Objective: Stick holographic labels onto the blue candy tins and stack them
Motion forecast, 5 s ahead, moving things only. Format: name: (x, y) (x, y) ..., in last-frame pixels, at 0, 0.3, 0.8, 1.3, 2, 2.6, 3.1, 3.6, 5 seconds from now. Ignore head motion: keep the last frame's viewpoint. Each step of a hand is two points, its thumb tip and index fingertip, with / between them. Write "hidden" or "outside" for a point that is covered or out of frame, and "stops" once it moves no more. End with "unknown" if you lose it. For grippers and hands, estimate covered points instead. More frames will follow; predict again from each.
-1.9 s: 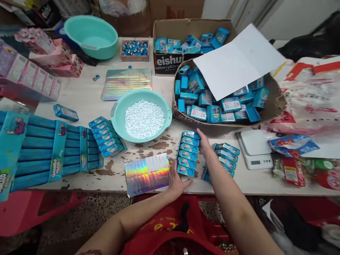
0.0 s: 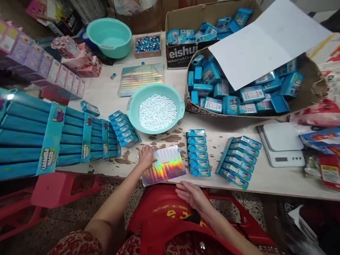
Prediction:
holographic label sheet: (164, 165) (156, 173) (164, 183) (171, 175) (164, 175) (164, 175) (165, 175) (174, 181) (174, 181)
small holographic label: hidden hidden hidden hidden hidden hidden (161, 171) (176, 168) (189, 165)
left hand: (154, 158)/(152, 151) (151, 163)/(155, 162) (151, 171)/(152, 174) (157, 167)/(156, 170) (160, 166)/(160, 168) (161, 164)/(161, 167) (161, 164)/(161, 167) (169, 164)/(172, 159) (177, 168)/(180, 167)
right hand: (183, 179)/(182, 181) (169, 172)/(168, 163) (181, 185)/(181, 184) (192, 167)/(196, 160) (165, 174)/(163, 167) (166, 173)/(164, 167) (165, 167)/(165, 167) (180, 166)/(182, 169) (193, 163)/(200, 164)

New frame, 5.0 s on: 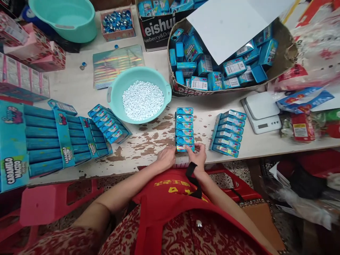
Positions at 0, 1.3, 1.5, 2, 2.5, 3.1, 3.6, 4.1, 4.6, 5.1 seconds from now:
holographic label sheet: (173, 166) (160, 163) (161, 163) (161, 163) (169, 167) (169, 167) (169, 167) (164, 165) (160, 163) (155, 168)
small holographic label: hidden hidden hidden (153, 160) (159, 163) (182, 141) (182, 140) (184, 142) stops
small holographic label: hidden hidden hidden hidden hidden hidden hidden hidden (149, 162) (157, 157)
left hand: (172, 153)/(176, 152) (152, 158)/(152, 160) (152, 157)/(153, 159) (152, 157)/(153, 159) (161, 155)/(164, 151) (177, 140)/(177, 137) (172, 148)/(177, 137) (149, 165)/(149, 166) (149, 159)/(149, 161) (156, 154)/(158, 151)
right hand: (188, 145)/(194, 145) (157, 162)/(154, 156) (158, 162)/(154, 156) (157, 162)/(156, 159) (165, 156)/(166, 158) (186, 138)/(187, 140) (187, 137)/(194, 138) (159, 160)/(155, 156) (154, 164)/(151, 160) (160, 154)/(162, 156)

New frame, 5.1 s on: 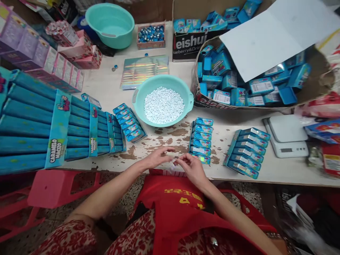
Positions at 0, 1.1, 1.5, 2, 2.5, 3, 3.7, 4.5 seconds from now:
holographic label sheet: (171, 172) (171, 172) (175, 174) (176, 168) (175, 169) (173, 172) stops
small holographic label: (174, 161) (201, 144) stops
left hand: (173, 158)/(175, 156) (198, 149)/(194, 139) (157, 171)/(159, 167) (157, 163)/(157, 164) (157, 161)/(158, 161) outside/(120, 249) (123, 224)/(122, 228) (128, 214)/(136, 200)
right hand: (178, 159)/(179, 162) (208, 140)/(213, 140) (167, 164)/(164, 160) (163, 171)/(158, 166) (164, 172)/(165, 174) (177, 171)/(179, 172) stops

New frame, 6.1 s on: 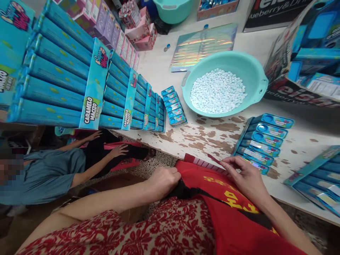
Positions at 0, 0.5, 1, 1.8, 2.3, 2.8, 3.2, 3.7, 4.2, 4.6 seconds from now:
small holographic label: (215, 159) (216, 154) (264, 151) (263, 142) (259, 133) (261, 133) (260, 135) (263, 135) (267, 134) (267, 134)
left hand: (177, 180)/(175, 183) (176, 176)/(172, 176) (205, 163)/(197, 167) (261, 143)/(251, 141) (252, 129)/(253, 128) (245, 127)/(246, 124) (261, 142)/(251, 133) (203, 149)/(203, 146) (193, 146)/(191, 147) (192, 144)/(193, 146)
right hand: (223, 162)/(223, 164) (226, 157)/(226, 161) (284, 157)/(272, 158) (289, 139)/(285, 143) (278, 130)/(280, 135) (285, 132)/(295, 129) (274, 132)/(273, 137) (243, 147)/(237, 145) (197, 155)/(193, 149) (195, 151)/(194, 150)

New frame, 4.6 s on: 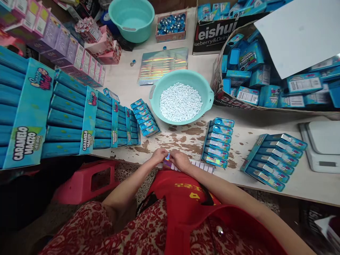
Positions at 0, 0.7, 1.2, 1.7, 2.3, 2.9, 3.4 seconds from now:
small holographic label: (168, 157) (206, 135) (219, 127) (219, 127) (222, 130) stops
small holographic label: hidden hidden hidden hidden hidden (165, 157) (172, 155)
left hand: (168, 153)/(168, 155) (207, 136)/(204, 137) (213, 125)/(216, 122) (206, 134)/(210, 126) (167, 162)/(163, 162) (166, 158)/(165, 160) (170, 150)/(171, 148)
right hand: (171, 159)/(170, 159) (211, 135)/(211, 139) (224, 126)/(226, 128) (227, 127)/(233, 127) (173, 154)/(171, 151) (167, 162)/(165, 162) (175, 152)/(179, 154)

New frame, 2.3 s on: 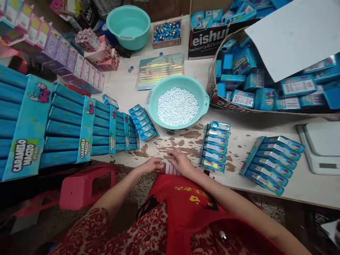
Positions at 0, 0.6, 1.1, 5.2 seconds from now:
display tray of blue candy tins: (143, 123) (143, 123) (143, 123) (173, 145)
left hand: (165, 167)/(162, 167) (165, 162)/(163, 165) (168, 155)/(169, 153) (165, 154)/(163, 142)
right hand: (171, 159)/(168, 155) (165, 167)/(164, 166) (172, 158)/(176, 159) (200, 172)/(200, 171)

